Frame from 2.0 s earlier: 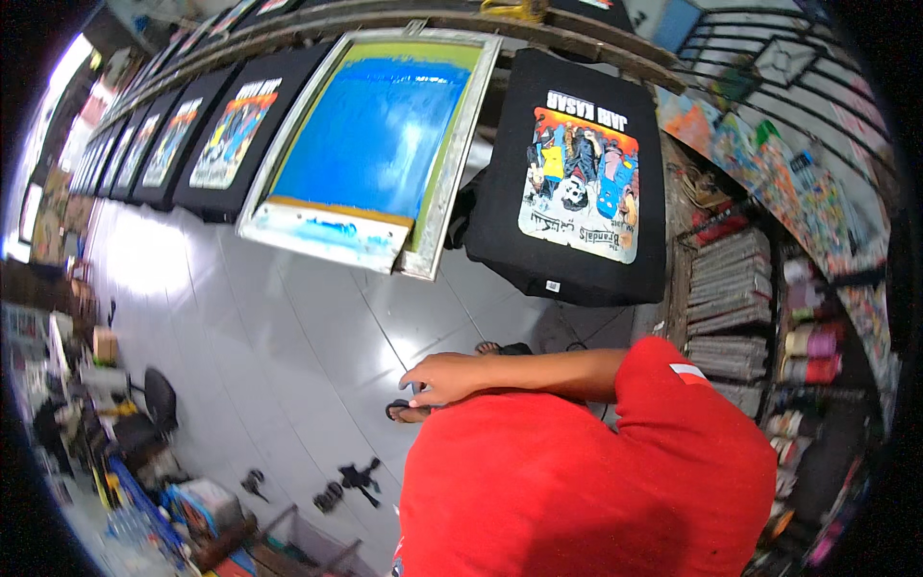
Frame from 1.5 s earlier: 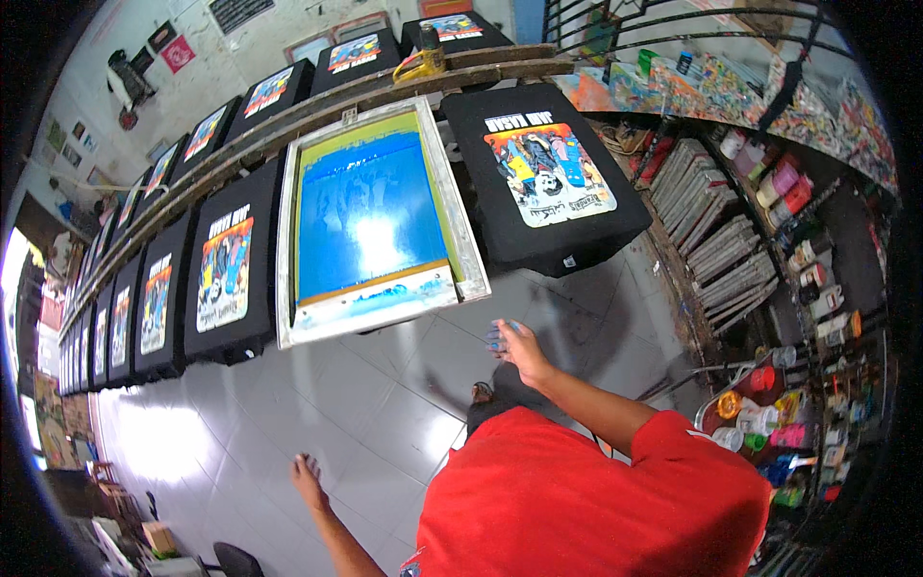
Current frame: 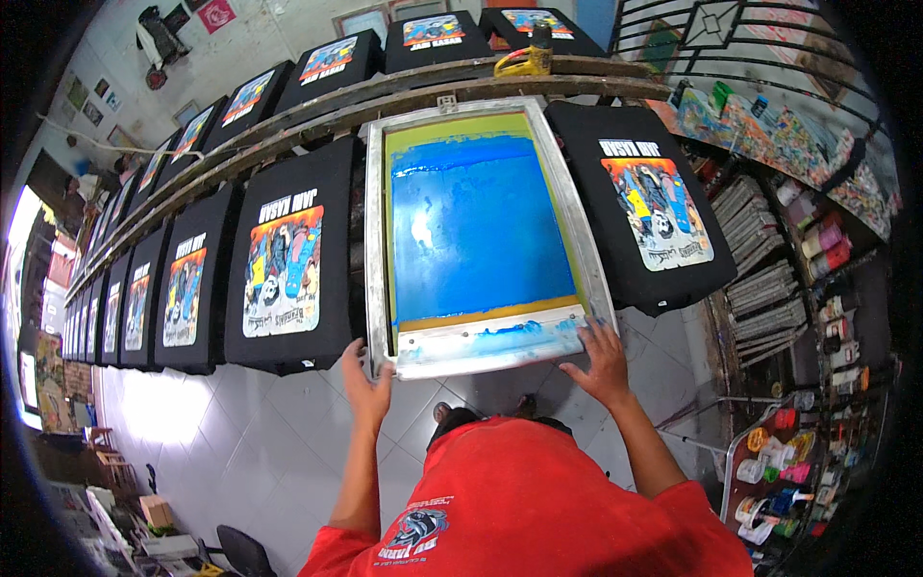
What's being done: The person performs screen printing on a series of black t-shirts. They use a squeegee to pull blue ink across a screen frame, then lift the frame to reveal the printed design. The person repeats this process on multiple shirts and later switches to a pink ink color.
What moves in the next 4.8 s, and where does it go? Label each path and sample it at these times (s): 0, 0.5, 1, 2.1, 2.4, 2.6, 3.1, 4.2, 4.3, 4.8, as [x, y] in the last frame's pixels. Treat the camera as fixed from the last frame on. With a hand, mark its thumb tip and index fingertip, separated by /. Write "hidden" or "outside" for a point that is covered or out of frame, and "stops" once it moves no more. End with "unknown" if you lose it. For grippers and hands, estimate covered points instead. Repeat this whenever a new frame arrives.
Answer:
aluminium squeegee with amber blade: [490, 338] [498, 327] [471, 156] [494, 297] [491, 286] [492, 333] [478, 221] [497, 347] [495, 339] [482, 247]
left hand: [390, 362]/[361, 342] [424, 354]/[424, 329] [397, 178]/[399, 163] [407, 317]/[408, 303] [396, 319]/[406, 288] [414, 360]/[415, 337] [403, 237]/[410, 223] [418, 365]/[419, 349] [417, 355]/[419, 341] [405, 261]/[412, 247]
right hand: [569, 363]/[582, 327] [590, 334]/[579, 305] [552, 154]/[546, 146] [583, 286]/[579, 276] [587, 280]/[578, 262] [588, 340]/[577, 315] [564, 227]/[549, 203] [590, 348]/[579, 322] [588, 338]/[577, 312] [569, 246]/[556, 223]

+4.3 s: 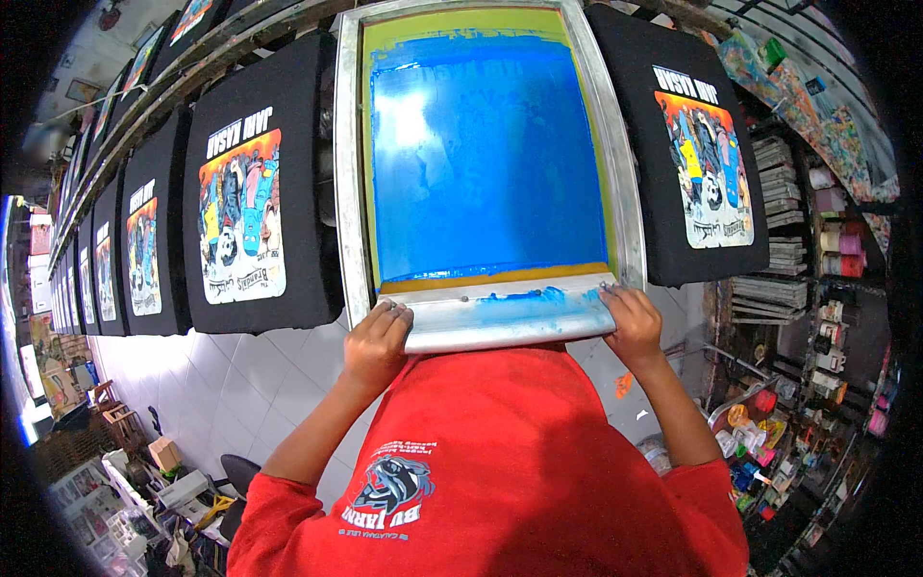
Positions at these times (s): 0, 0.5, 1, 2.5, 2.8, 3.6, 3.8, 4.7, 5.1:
screen printing frame with blue ink: [486, 159] [486, 159] [486, 159] [486, 159] [486, 159] [483, 163] [486, 165] [255, 429] [245, 467]
aluminium squeegee with amber blade: [502, 313] [492, 185] [472, 54] [511, 306] [215, 471] stops
left hand: [407, 331]/[409, 317] [388, 207]/[398, 188] [381, 79]/[383, 62] [445, 348]/[431, 317] [421, 354]/[389, 318] [351, 282]/[360, 292] [348, 288]/[356, 300] [315, 522]/[313, 514] [289, 515]/[288, 511]
right hand: [610, 320]/[605, 291] [604, 199]/[592, 168] [575, 68]/[571, 54] [599, 325]/[610, 296] [609, 310]/[624, 277] [644, 250]/[641, 246] [650, 251]/[648, 248] [359, 428]/[370, 410] [299, 467]/[313, 453]

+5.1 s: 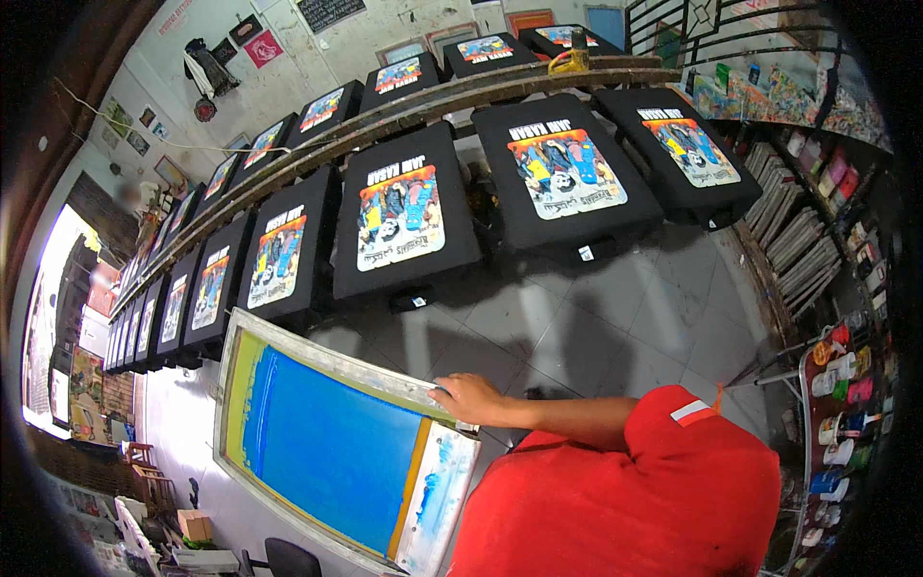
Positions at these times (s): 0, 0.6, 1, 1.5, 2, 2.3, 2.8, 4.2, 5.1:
screen printing frame with blue ink: [339, 444] [261, 388] [230, 392] [235, 388] [239, 396] [237, 406] [229, 433] [344, 475] [422, 528]
left hand: [365, 542]/[361, 545] [292, 497]/[285, 501] [257, 498]/[248, 500] [241, 483]/[235, 482] [247, 495]/[244, 495] [245, 512]/[260, 513] [265, 542]/[284, 540] [286, 531]/[298, 530] [321, 554]/[337, 562]
right hand: [430, 392]/[444, 392] [338, 347]/[350, 348] [296, 377]/[307, 373] [298, 411]/[312, 404] [300, 406]/[314, 402] [301, 401]/[313, 400] [298, 395]/[309, 391] [475, 574]/[486, 563] outside

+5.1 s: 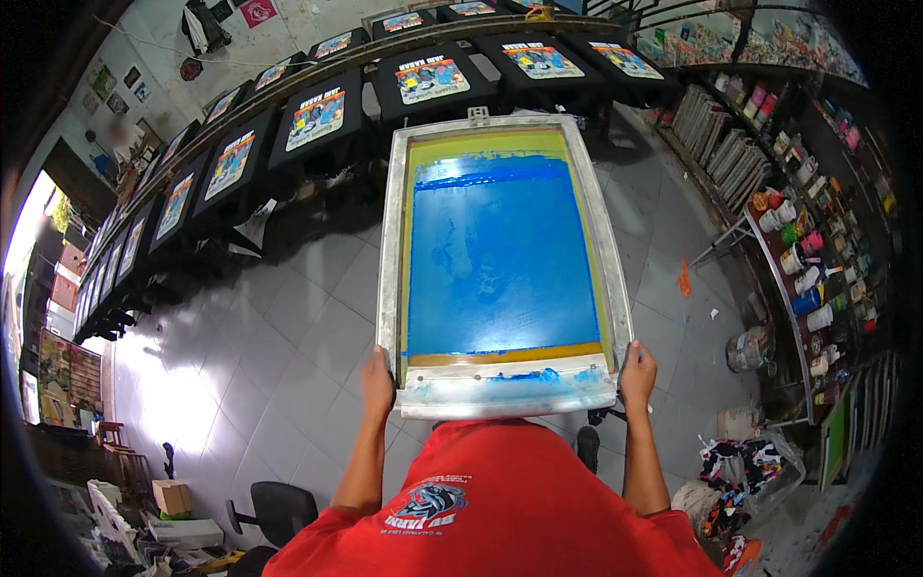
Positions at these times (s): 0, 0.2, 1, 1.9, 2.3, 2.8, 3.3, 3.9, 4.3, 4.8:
screen printing frame with blue ink: [500, 260] [476, 241] [436, 134] [439, 99] stops
aluminium squeegee with amber blade: [506, 385] [506, 385] [506, 385] [506, 385] [506, 385] [506, 385] [466, 171] [430, 69] [439, 96] [473, 184]
left hand: [378, 348]/[391, 370] [357, 326]/[372, 339] [350, 181]/[362, 201] [375, 123]/[380, 145] [377, 121]/[376, 145] [381, 120]/[371, 131] [409, 125]/[409, 114] [393, 69]/[393, 65] [396, 82]/[396, 77] [402, 119]/[401, 113]
right hand: [636, 341]/[632, 345] [606, 301]/[605, 305] [530, 134]/[532, 144] [520, 88]/[525, 99] [518, 90]/[522, 100] [516, 95]/[524, 96] [500, 104]/[492, 95] [463, 51]/[463, 49] [472, 63]/[470, 61] [498, 97]/[495, 92]

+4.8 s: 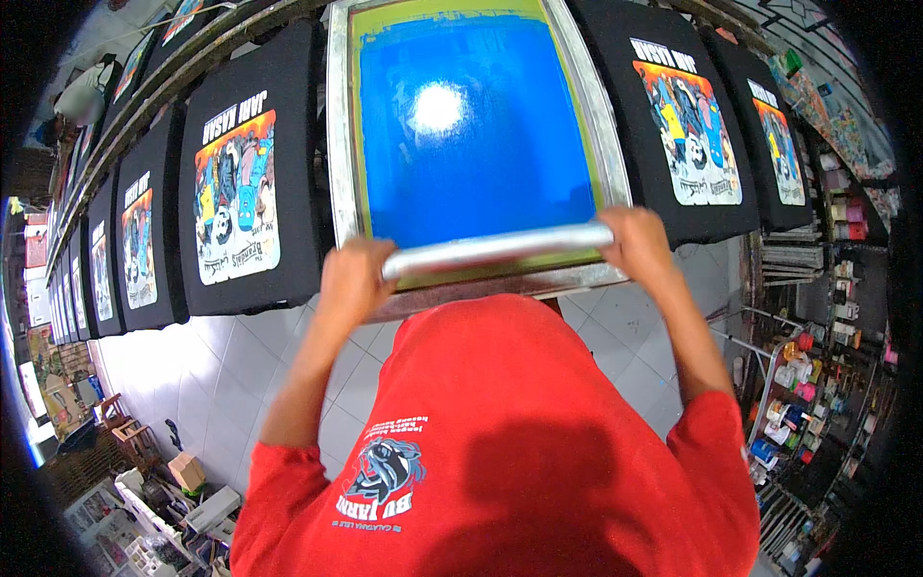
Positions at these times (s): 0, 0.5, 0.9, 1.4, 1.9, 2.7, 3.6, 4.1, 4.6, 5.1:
screen printing frame with blue ink: [470, 133] [470, 133] [470, 133] [470, 133] [470, 133] [470, 133] [470, 133] [470, 133] [483, 129] [513, 135]
aluminium squeegee with amber blade: [496, 250] [492, 267] [479, 181] [456, 30] [496, 283] [474, 140] [479, 120] [494, 268] [492, 500] [492, 500]
left hand: [393, 275]/[390, 256] [389, 292]/[393, 268] [381, 201]/[389, 185] [369, 57]/[370, 40] [388, 307]/[395, 283] [372, 157]/[382, 142] [365, 156]/[371, 126] [417, 314]/[410, 282] [339, 248]/[349, 263] [318, 263]/[327, 268]
right hand: [602, 245]/[600, 227] [604, 266]/[597, 243] [586, 185]/[577, 164] [550, 38]/[545, 26] [609, 285]/[599, 257] [581, 144]/[568, 118] [593, 125]/[583, 102] [575, 290]/[585, 256] [614, 213]/[612, 223] [666, 296]/[654, 290]

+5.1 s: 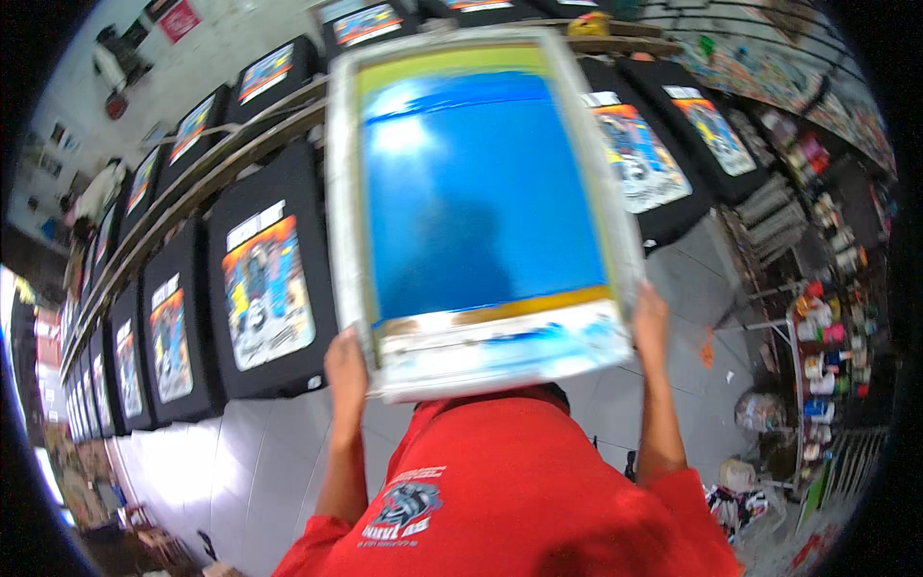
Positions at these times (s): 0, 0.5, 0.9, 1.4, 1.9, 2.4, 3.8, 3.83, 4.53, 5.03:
screen printing frame with blue ink: [480, 205] [642, 404] [639, 522] [646, 566] [649, 570] [679, 534] [635, 158] [634, 156] [626, 149] [646, 144]
left hand: [348, 334]/[355, 341] [492, 408]/[476, 397] [568, 494]/[550, 473] [608, 540]/[591, 520] [611, 546]/[594, 525] [624, 509]/[606, 490] [581, 247]/[575, 269] [581, 246]/[575, 268] [583, 234]/[571, 258] [645, 255]/[623, 229]
right hand: [641, 286]/[634, 289] [646, 561]/[647, 555] outside outside outside outside [723, 198]/[716, 212] [721, 194]/[715, 208] [709, 189]/[699, 199] [720, 232]/[715, 211]

